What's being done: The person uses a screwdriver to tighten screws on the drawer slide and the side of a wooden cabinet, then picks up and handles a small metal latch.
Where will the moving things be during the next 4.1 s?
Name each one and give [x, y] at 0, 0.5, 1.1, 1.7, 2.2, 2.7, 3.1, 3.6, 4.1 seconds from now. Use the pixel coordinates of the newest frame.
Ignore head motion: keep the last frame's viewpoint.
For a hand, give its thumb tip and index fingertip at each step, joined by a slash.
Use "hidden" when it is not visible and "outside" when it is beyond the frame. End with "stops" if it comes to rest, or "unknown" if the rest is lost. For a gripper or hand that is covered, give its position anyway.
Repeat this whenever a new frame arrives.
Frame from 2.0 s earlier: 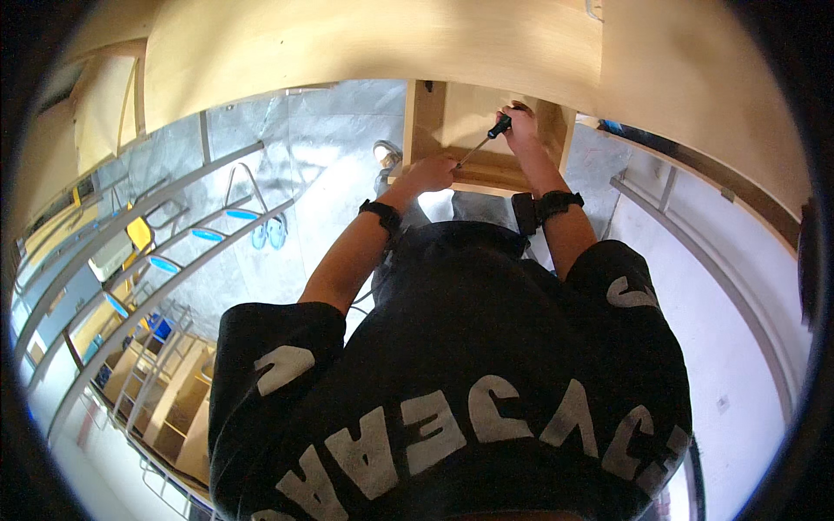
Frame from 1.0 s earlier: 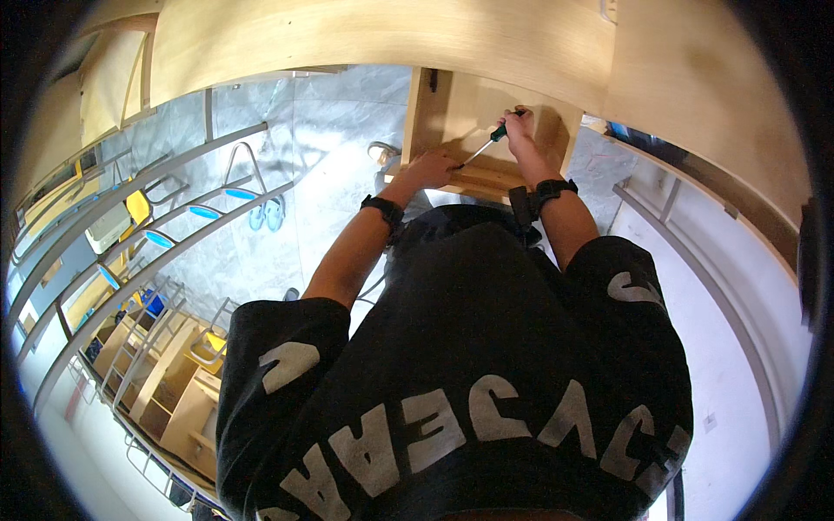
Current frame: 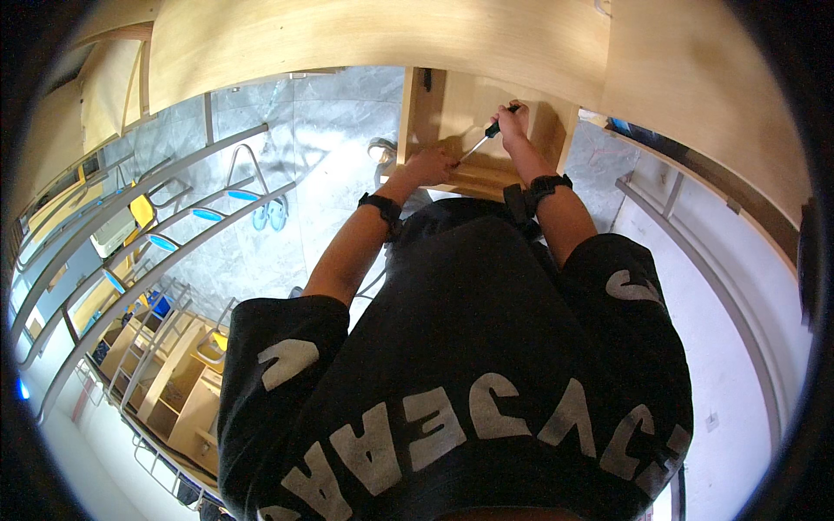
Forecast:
green-handled screwdriver: [487, 135] [479, 128] [477, 128] [471, 127] stops
left hand: [449, 170]/[455, 164] [450, 173]/[454, 163] [455, 173]/[453, 166] [457, 161]/[456, 157] [469, 144]/[469, 149] [468, 147]/[456, 145] [472, 150]/[465, 149] [472, 147]/[469, 151] [474, 143]/[476, 142]
right hand: [499, 106]/[512, 102] [479, 97]/[497, 91] [472, 101]/[493, 96] [468, 94]/[481, 88] [464, 96]/[473, 89] [455, 99]/[458, 85] [456, 90]/[460, 85] [457, 92]/[466, 90] [464, 95]/[464, 83]

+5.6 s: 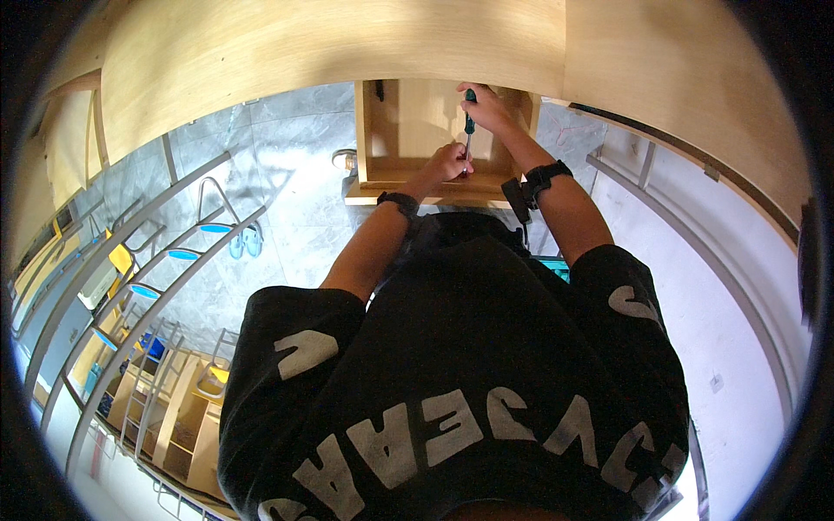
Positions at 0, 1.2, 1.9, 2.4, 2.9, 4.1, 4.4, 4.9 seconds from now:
right hand: [463, 102]/[461, 87] [464, 98]/[477, 90] [466, 92]/[472, 84] [468, 102]/[474, 87] [452, 111]/[461, 94] [457, 117]/[469, 110] [459, 113]/[472, 110] [465, 115]/[474, 105]

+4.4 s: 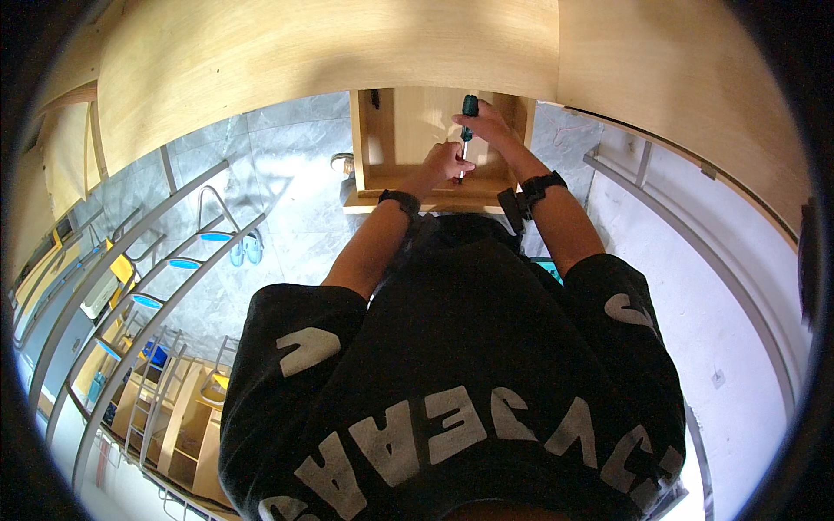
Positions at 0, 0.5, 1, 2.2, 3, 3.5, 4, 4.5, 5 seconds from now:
green-handled screwdriver: [467, 135] [464, 135] [462, 136] [466, 201] [423, 197] [427, 199] [433, 195] [424, 200] [421, 202]
left hand: [471, 164]/[462, 161] [472, 164]/[469, 158] [469, 172]/[461, 165] [459, 190]/[453, 184] [452, 175]/[452, 169] [447, 151]/[446, 155] [444, 152]/[436, 149] [458, 159]/[449, 164] [456, 158]/[448, 161]
right hand: [455, 119]/[468, 115] [461, 120]/[469, 110] [453, 123]/[460, 120] [457, 197]/[455, 181] [446, 189]/[443, 192] [437, 184]/[429, 187] [435, 185]/[435, 183] [426, 187]/[423, 185] [424, 187]/[423, 185]

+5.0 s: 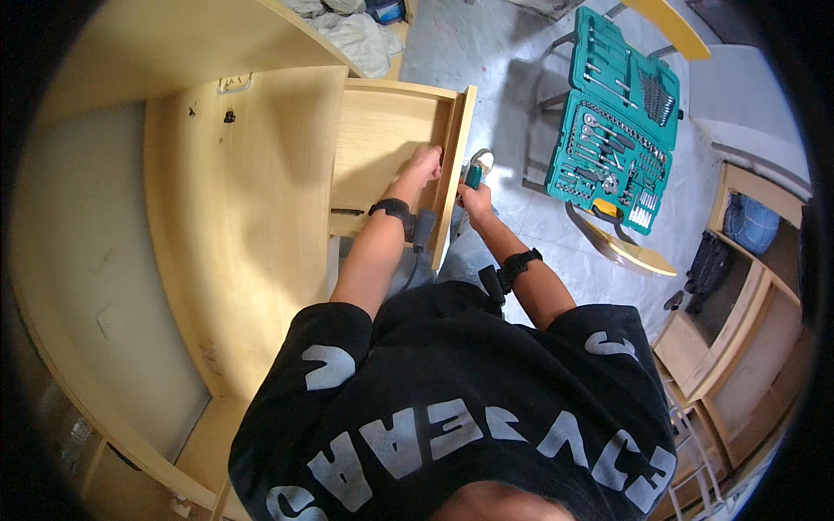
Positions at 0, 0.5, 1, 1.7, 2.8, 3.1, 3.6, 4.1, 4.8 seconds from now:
left hand: [436, 145]/[437, 153] [427, 142]/[431, 147] [436, 185]/[435, 187] [432, 186]/[433, 180] [431, 190]/[433, 190] stops

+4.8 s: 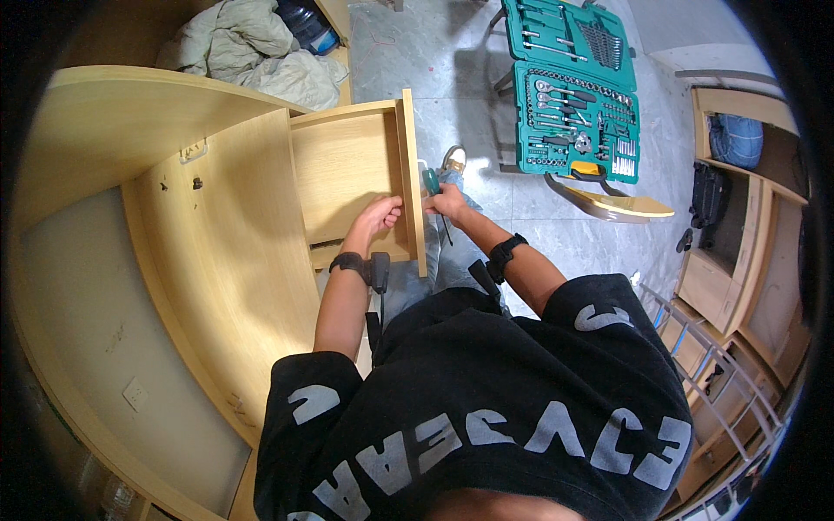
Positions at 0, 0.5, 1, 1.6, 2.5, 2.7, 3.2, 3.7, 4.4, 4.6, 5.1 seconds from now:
green-handled screwdriver: [437, 197] [437, 198] [437, 197] [438, 197] [436, 197] [436, 197] [437, 197] [436, 197] [457, 200] [473, 196] [378, 210]
silver metal drawer handle: [424, 178] [424, 179] [424, 179] [425, 179] [425, 178] [424, 177] [424, 177] [424, 177] [395, 181] [384, 183] [353, 188]
left hand: [402, 199]/[399, 204] [404, 200]/[400, 205] [403, 197]/[405, 207] [403, 199]/[408, 207] [400, 198]/[402, 199] [399, 199]/[402, 199] [399, 197]/[401, 195] [398, 197]/[399, 200] [394, 193]/[397, 205] [384, 194]/[387, 202] [346, 199]/[347, 206]
right hand: [424, 203]/[424, 196] [424, 203]/[424, 196] [424, 202]/[424, 195] [424, 203]/[425, 197] [424, 202]/[424, 195] [423, 202]/[423, 194] [424, 203]/[423, 195] [424, 203]/[424, 196] [445, 201]/[444, 195] [458, 194]/[458, 189] [375, 209]/[367, 198]

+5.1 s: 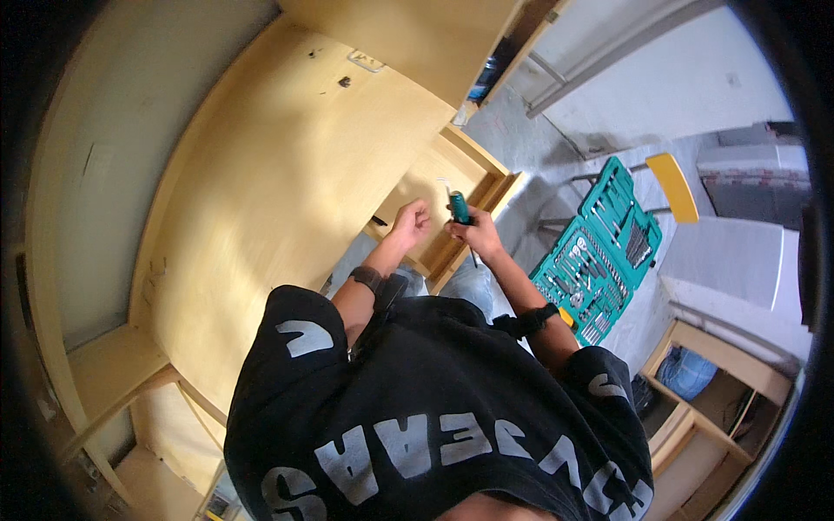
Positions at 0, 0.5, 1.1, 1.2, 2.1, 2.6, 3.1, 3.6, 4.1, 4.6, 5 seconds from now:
green-handled screwdriver: [465, 225] [459, 224] [508, 267] [486, 237] [309, 202] [272, 241] stops
silver metal drawer handle: [448, 199] [354, 171] [325, 119] [326, 130] [300, 279] [300, 189] [301, 215] [297, 210] [304, 196] [300, 184] [298, 173]
small metal screw: hidden hidden hidden hidden hidden [324, 200] [336, 212] [329, 207] [341, 182] [329, 174] [315, 165]
left hand: [425, 202]/[422, 207] [352, 153]/[363, 158] [328, 123]/[325, 127] [336, 136]/[337, 141] [308, 281]/[314, 284] [307, 200]/[317, 197] [278, 214]/[317, 218] [278, 215]/[315, 220] [286, 202]/[319, 203] [284, 196]/[314, 189] [281, 174]/[314, 181]
right hand: [450, 225]/[450, 214] [449, 228]/[451, 225] [495, 266]/[496, 259] [477, 239]/[477, 230] [321, 219]/[311, 207] [329, 208]/[340, 205] [360, 217]/[360, 205] [350, 209]/[360, 206] [350, 178]/[375, 187] [348, 155]/[354, 195] [330, 164]/[337, 156]

